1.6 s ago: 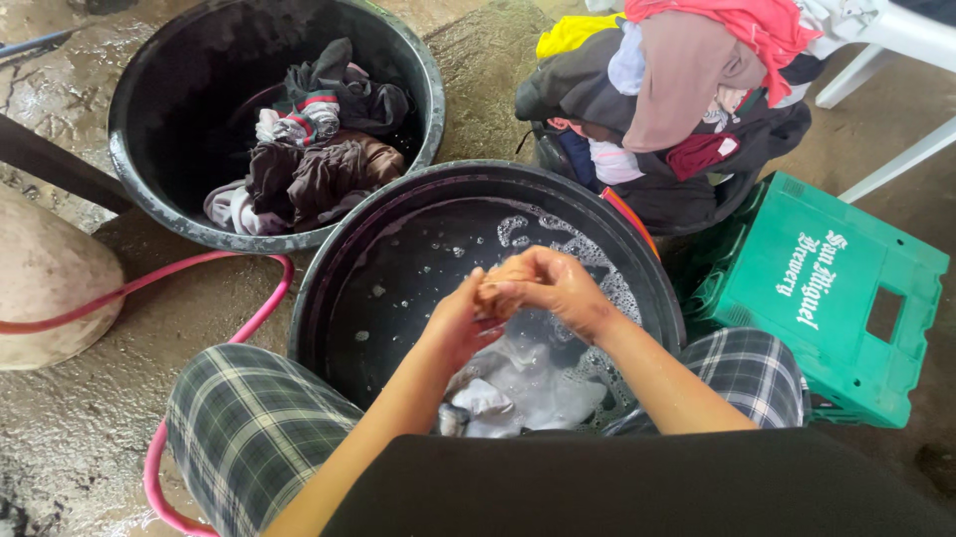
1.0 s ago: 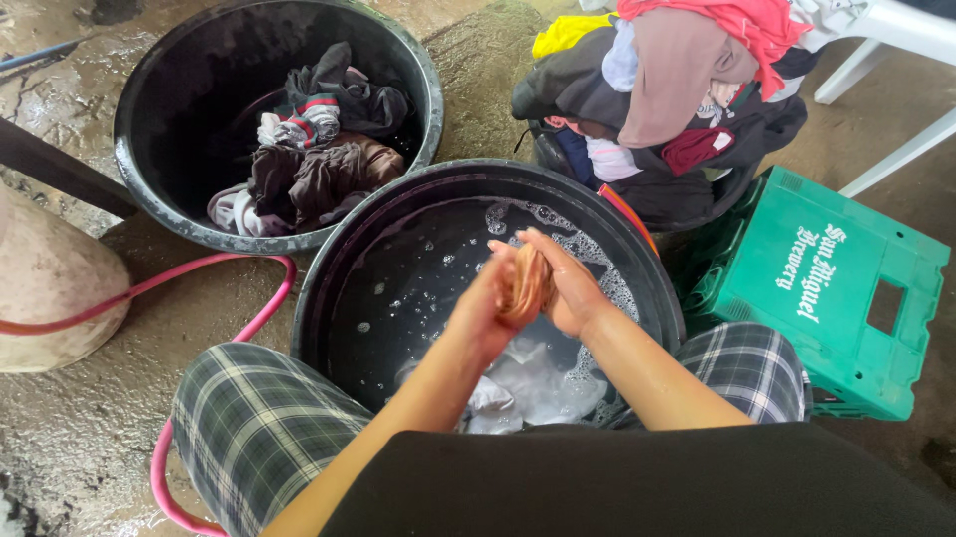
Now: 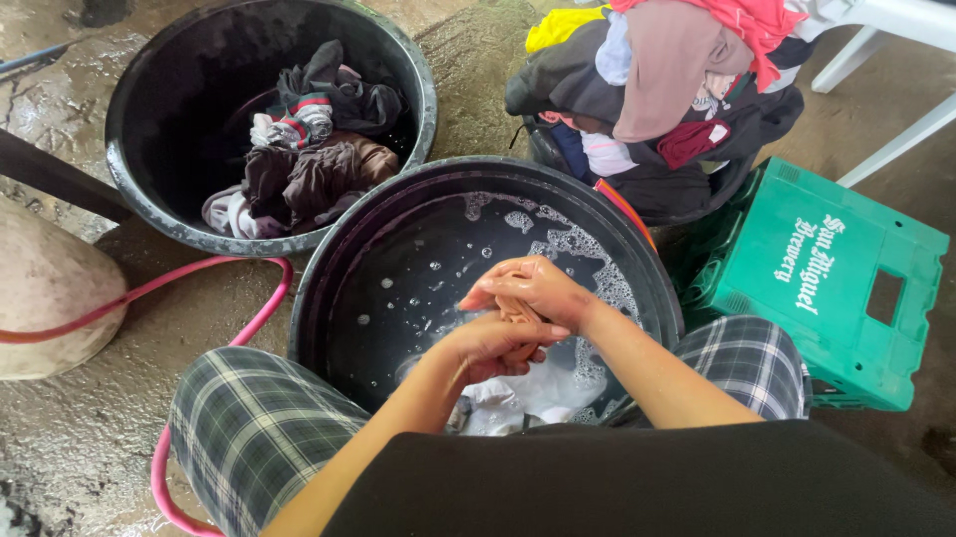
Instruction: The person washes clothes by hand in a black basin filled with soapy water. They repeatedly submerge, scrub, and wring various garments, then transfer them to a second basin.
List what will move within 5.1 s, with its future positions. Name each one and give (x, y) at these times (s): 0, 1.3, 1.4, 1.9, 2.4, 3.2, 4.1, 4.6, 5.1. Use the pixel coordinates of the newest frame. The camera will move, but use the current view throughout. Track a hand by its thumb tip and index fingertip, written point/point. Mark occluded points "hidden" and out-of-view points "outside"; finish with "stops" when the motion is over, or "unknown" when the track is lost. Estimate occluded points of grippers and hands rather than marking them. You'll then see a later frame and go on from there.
small orange cloth: (517, 315) (522, 310) (524, 300) (533, 271) (493, 257) (307, 135) stops
light grey garment: (515, 397) (515, 397) (515, 397) (515, 397) (515, 397) (515, 397) (527, 325) (514, 288) (499, 305)
left hand: (560, 335)/(551, 333) (529, 308)/(523, 315) (526, 293)/(521, 299) (524, 276)/(513, 273) (452, 250)/(455, 247) (459, 291)/(455, 289) (546, 273)/(559, 248) (438, 248)/(443, 216) (444, 317)/(412, 284)
right hand: (485, 283)/(473, 296) (540, 212)/(536, 257) (549, 199)/(539, 243) (569, 206)/(543, 219) (516, 249)/(509, 257) (482, 313)/(478, 291) (546, 328)/(559, 301) (581, 256)/(583, 236) (541, 337)/(558, 284)

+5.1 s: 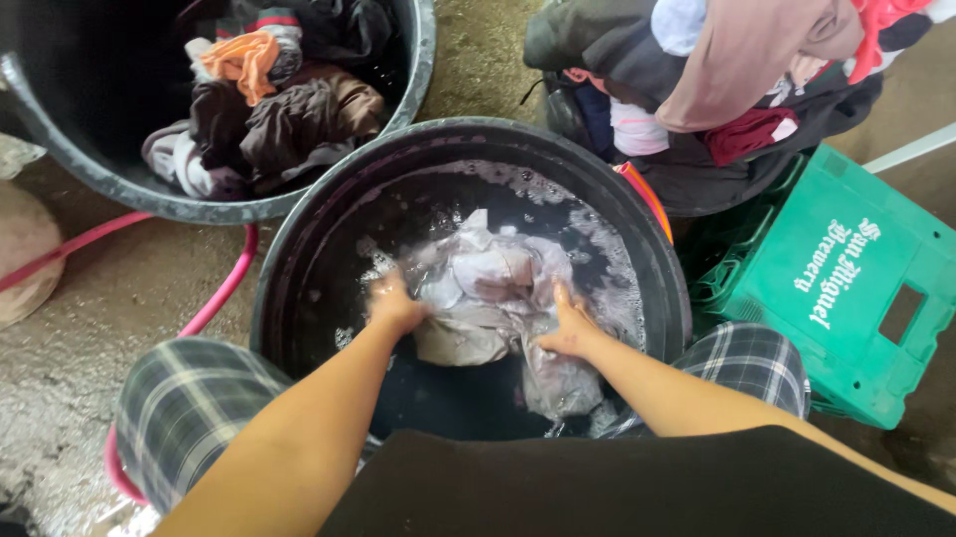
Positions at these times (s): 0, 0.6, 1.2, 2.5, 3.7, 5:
light grey garment: (493, 303) (512, 287) (500, 286) (514, 299) (477, 306) (480, 250)
left hand: (428, 310)/(390, 265) (423, 219)/(427, 225) (460, 230)/(403, 177) (520, 232)/(497, 233) (419, 311)/(398, 301) (456, 286)/(444, 233)
right hand: (537, 341)/(562, 278) (575, 245)/(575, 227) (555, 270)/(572, 252) (578, 238)/(552, 247) (542, 331)/(543, 293) (503, 331)/(503, 257)

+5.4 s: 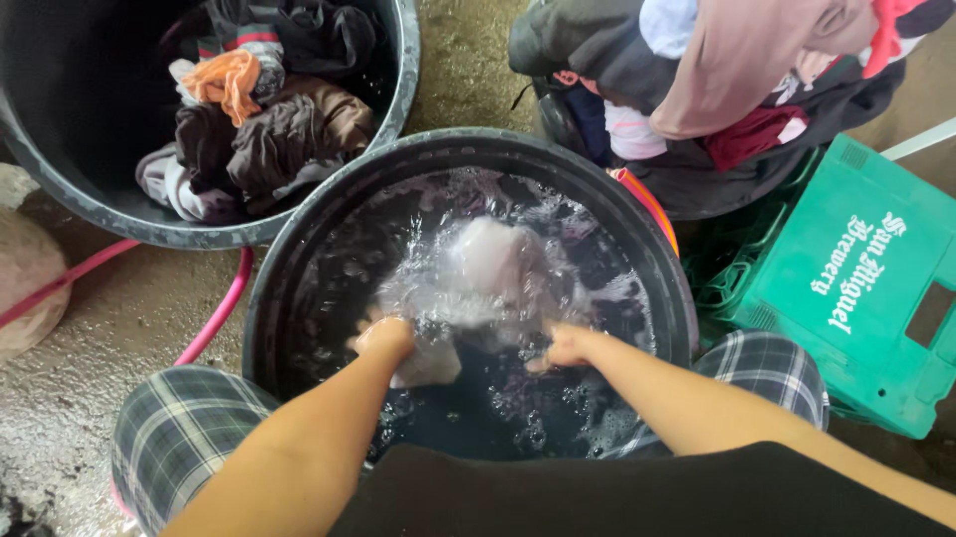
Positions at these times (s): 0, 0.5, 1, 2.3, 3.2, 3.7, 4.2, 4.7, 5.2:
light grey garment: (478, 283) (520, 296) (535, 297) (558, 314) (580, 391) (571, 336) (658, 434) (523, 379) (548, 375)
left hand: (413, 332)/(405, 313) (545, 301)/(557, 292) (422, 319)/(458, 272) (494, 328)/(541, 328) (493, 337)/(589, 336) (503, 341)/(488, 304) outside (640, 490)/(646, 494) (567, 491)/(569, 448)
right hand: (538, 371)/(539, 321) (525, 399)/(547, 296) (650, 264)/(625, 240) (638, 279)/(564, 251) (701, 383)/(576, 290) (663, 238)/(606, 242) (562, 329)/(525, 315) (491, 307)/(504, 321) (485, 290)/(497, 313)

